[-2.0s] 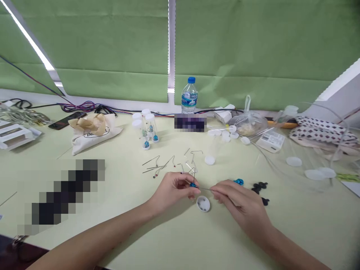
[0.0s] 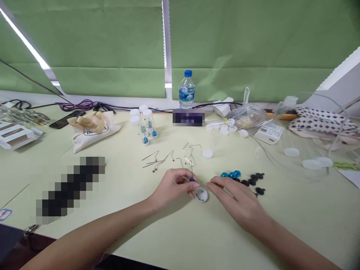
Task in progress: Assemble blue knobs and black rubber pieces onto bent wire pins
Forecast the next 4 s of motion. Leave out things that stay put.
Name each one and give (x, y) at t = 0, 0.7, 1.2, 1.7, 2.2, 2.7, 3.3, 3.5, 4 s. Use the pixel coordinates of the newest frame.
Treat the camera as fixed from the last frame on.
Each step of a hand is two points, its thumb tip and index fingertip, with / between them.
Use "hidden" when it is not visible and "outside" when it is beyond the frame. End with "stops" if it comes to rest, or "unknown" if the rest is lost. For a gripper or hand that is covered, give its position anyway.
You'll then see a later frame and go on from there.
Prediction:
blue knob with bent wire pin: (192, 181) (192, 181) (192, 183) (191, 180) (192, 180) (190, 177) stops
left hand: (172, 186)/(169, 187) (172, 192)/(170, 185) (171, 192)/(167, 184) (169, 187)/(168, 183) (169, 185)/(170, 182) (167, 180)/(167, 180) (164, 178)/(165, 176) (165, 178)/(165, 176) (167, 181)/(167, 179)
right hand: (189, 192)/(178, 189) (191, 192)/(178, 189) (190, 193)/(178, 188) (191, 189)/(182, 189) (190, 192)/(181, 191) (189, 191)/(181, 189) (194, 184)/(184, 186) (198, 184)/(185, 185) (190, 184)/(186, 187)

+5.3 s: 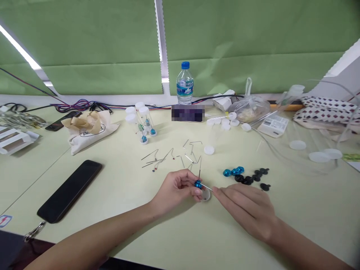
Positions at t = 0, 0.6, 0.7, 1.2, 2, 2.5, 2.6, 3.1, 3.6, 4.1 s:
left hand: (176, 191)/(171, 187) (174, 196)/(172, 192) (174, 195)/(172, 192) (173, 190)/(175, 188) (174, 189)/(176, 193) (172, 190)/(174, 188) (172, 190)/(174, 188) (173, 190)/(174, 190) (173, 192)/(176, 193) (171, 185)/(170, 188)
right hand: (195, 198)/(185, 193) (194, 200)/(184, 194) (193, 198)/(183, 195) (189, 192)/(183, 194) (187, 193)/(181, 194) (187, 189)/(184, 194) (187, 189)/(184, 194) (187, 191)/(182, 194) (183, 192)/(182, 199) (193, 197)/(179, 185)

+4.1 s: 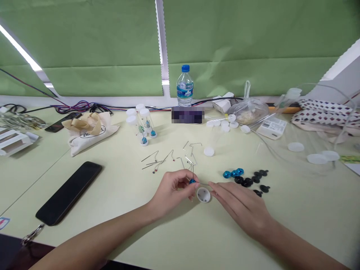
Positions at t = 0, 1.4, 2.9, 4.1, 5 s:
left hand: (171, 187)/(171, 189) (171, 185)/(170, 188) (176, 196)/(176, 194) stops
right hand: (193, 199)/(180, 186) (193, 196)/(177, 188) (196, 205)/(183, 198) (196, 206)/(181, 198) (196, 206)/(183, 194)

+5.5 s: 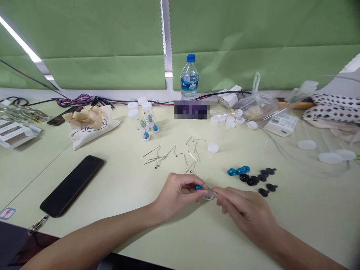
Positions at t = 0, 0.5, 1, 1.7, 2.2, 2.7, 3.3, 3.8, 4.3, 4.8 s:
blue knob with bent wire pin: (199, 187) (196, 182) (198, 185) (197, 184) (200, 186) (200, 185) (201, 183) (201, 180) (203, 184) (204, 187)
left hand: (180, 195)/(181, 195) (178, 188)/(176, 189) (179, 192)/(179, 192) (181, 192)/(177, 192) (182, 196)/(176, 191) (182, 197)/(178, 189) (179, 192)/(179, 186) (176, 185)/(181, 180) (181, 192)/(181, 187) (184, 195)/(183, 191)
right hand: (193, 198)/(182, 196) (193, 198)/(184, 186) (193, 194)/(180, 182) (195, 191)/(188, 196) (198, 194)/(184, 194) (197, 194)/(184, 196) (196, 193)/(185, 194) (197, 193)/(189, 190) (200, 198)/(188, 191) (202, 200)/(189, 193)

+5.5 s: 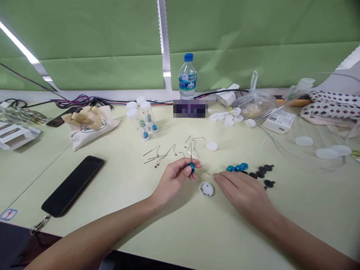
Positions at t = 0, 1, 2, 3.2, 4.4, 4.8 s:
blue knob with bent wire pin: (192, 167) (199, 171) (208, 182) (205, 185) (207, 190) (207, 191)
black round-headed threaded piece: (268, 167) (268, 167) (225, 180) (221, 193) (216, 196) (217, 195)
left hand: (166, 166)/(172, 166) (167, 169)/(173, 168) (178, 185)/(177, 179) (178, 187)/(178, 181) (180, 193)/(178, 188) (181, 194)/(177, 189)
right hand: (196, 180)/(188, 180) (238, 158)/(236, 156) (201, 180)/(185, 176) (198, 197)/(195, 192) (202, 206)/(193, 199) (205, 209)/(194, 200)

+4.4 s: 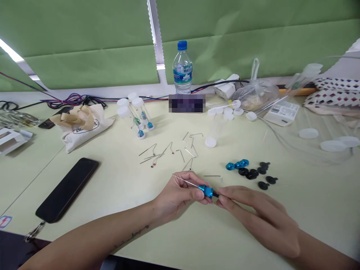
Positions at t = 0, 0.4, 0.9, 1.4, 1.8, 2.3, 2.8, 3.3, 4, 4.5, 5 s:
left hand: (177, 195)/(175, 189) (178, 197)/(174, 190) (178, 198)/(174, 189) (174, 193)/(174, 187) (176, 196)/(175, 189) (178, 199)/(174, 190) (180, 202)/(175, 192) (180, 203)/(174, 192) (180, 203)/(174, 193) (181, 202)/(175, 193) (175, 188)/(171, 185)
right hand: (202, 207)/(192, 200) (205, 210)/(193, 202) (203, 207)/(191, 199) (203, 203)/(195, 199) (203, 207)/(193, 192) (204, 208)/(192, 196) (197, 199)/(188, 200) (196, 201)/(189, 196) (195, 204)/(189, 198) (195, 203)/(188, 200) (191, 200)/(188, 187)

